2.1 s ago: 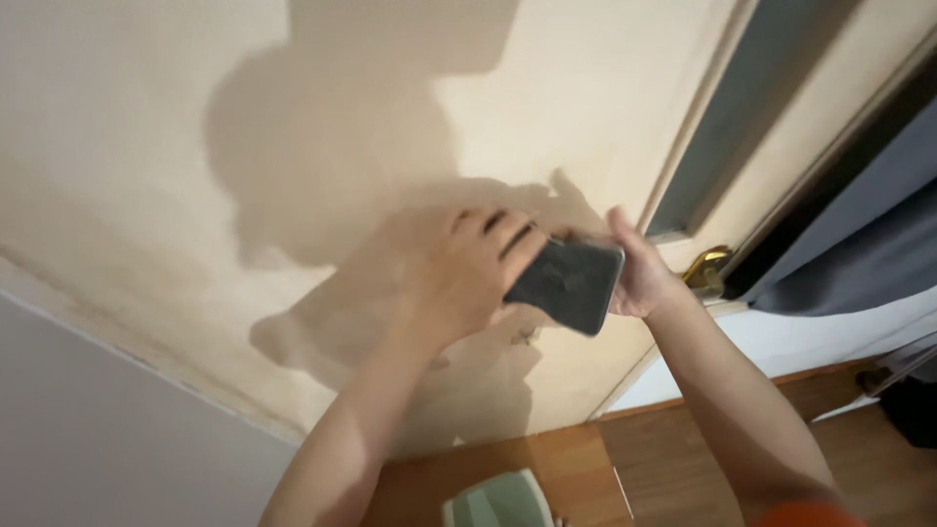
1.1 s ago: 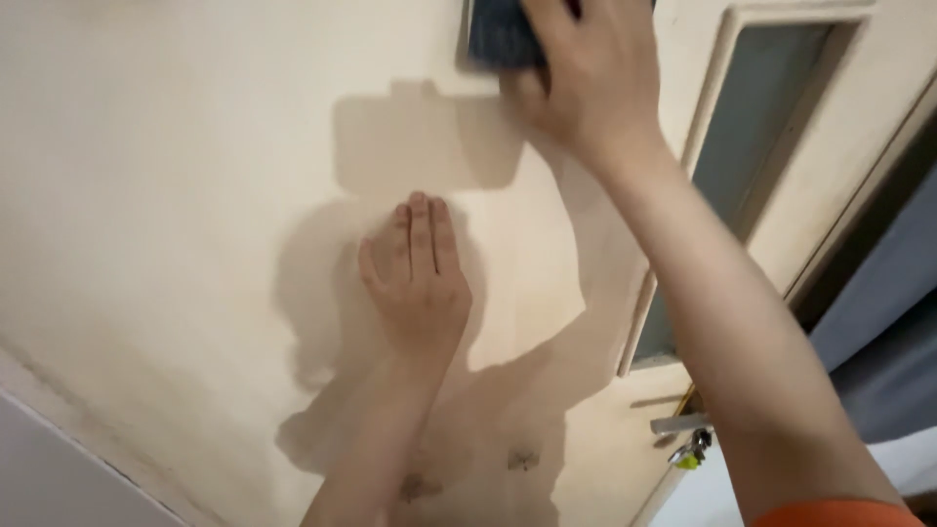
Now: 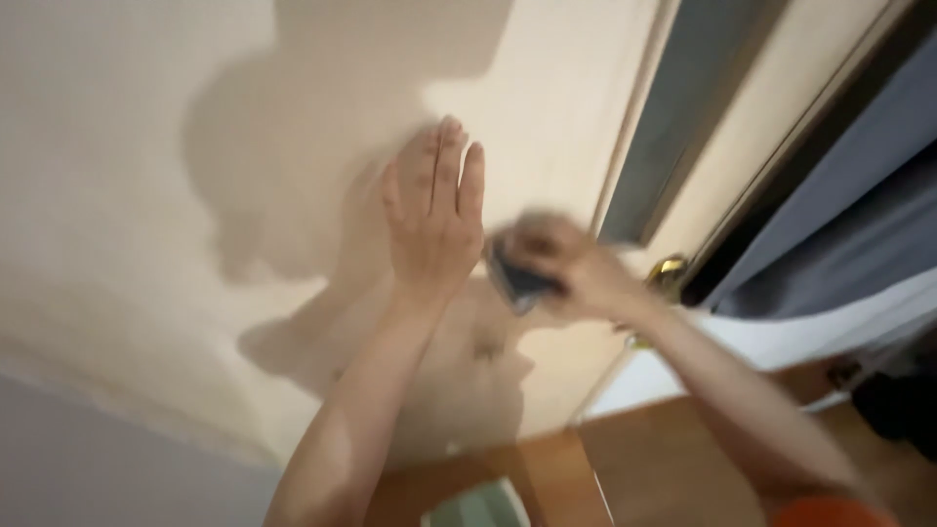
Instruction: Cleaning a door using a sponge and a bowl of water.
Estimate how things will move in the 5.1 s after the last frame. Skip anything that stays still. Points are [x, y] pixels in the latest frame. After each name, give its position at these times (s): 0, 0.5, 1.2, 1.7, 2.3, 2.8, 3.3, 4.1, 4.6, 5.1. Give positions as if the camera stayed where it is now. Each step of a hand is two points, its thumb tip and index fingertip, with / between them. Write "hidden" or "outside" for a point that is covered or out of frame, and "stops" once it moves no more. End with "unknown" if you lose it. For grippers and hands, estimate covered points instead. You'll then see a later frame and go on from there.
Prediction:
black and white sponge: [524, 268] [539, 280] [555, 294] [564, 342] [640, 298] [631, 323] [666, 288] [598, 307] [688, 271] [712, 253]
left hand: [468, 181]/[472, 145] [463, 166]/[464, 127] [501, 217]/[508, 189] [532, 253]/[544, 224] [563, 276]/[570, 250] [614, 288]/[622, 265] [623, 293]/[630, 272] [607, 287]/[616, 263] [610, 277]/[625, 258] [620, 282]/[633, 256]

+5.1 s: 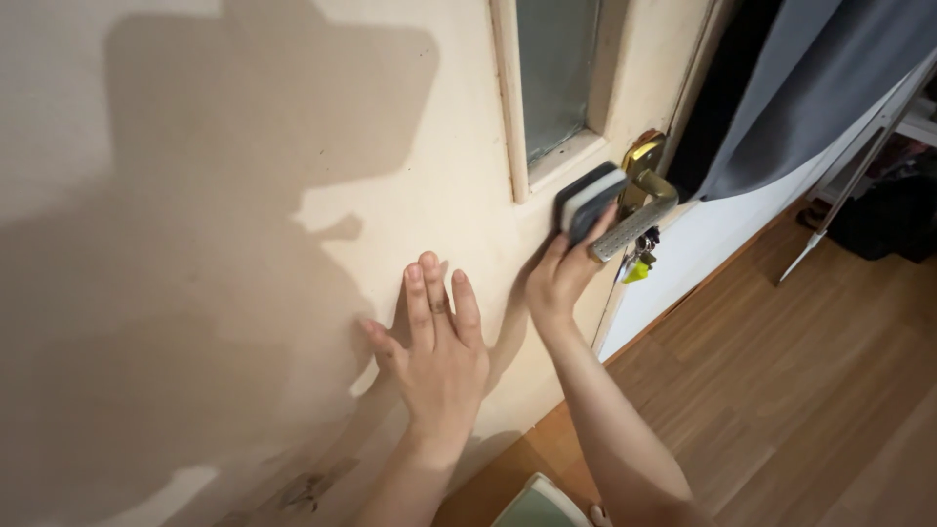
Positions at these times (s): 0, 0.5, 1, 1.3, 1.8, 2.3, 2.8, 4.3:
black and white sponge: [589, 203] [483, 311] [494, 300] [456, 334] [443, 329] [318, 423] [180, 522] outside
left hand: [461, 299]/[451, 270] [459, 310]/[449, 284] [443, 342]/[441, 321] [358, 391]/[350, 370] [276, 474]/[262, 450] outside/[175, 523] outside outside
right hand: [562, 238]/[613, 207] [499, 331]/[501, 300] [496, 322]/[525, 290] [464, 359]/[471, 320] [434, 347]/[465, 312] [312, 452]/[334, 411] outside/[187, 512] [269, 522]/outside

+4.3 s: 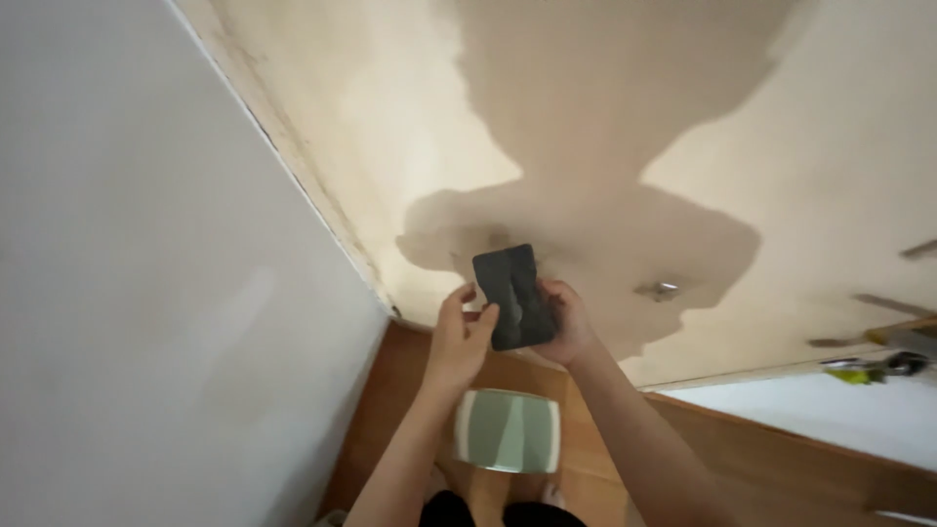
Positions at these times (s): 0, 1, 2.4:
black and white sponge: [514, 297] [570, 249] [495, 249]
left hand: [491, 306]/[471, 283] [514, 328]/[507, 309] [431, 321]/[417, 302]
right hand: [545, 282]/[513, 276] [565, 264]/[549, 242] [479, 262]/[469, 241]

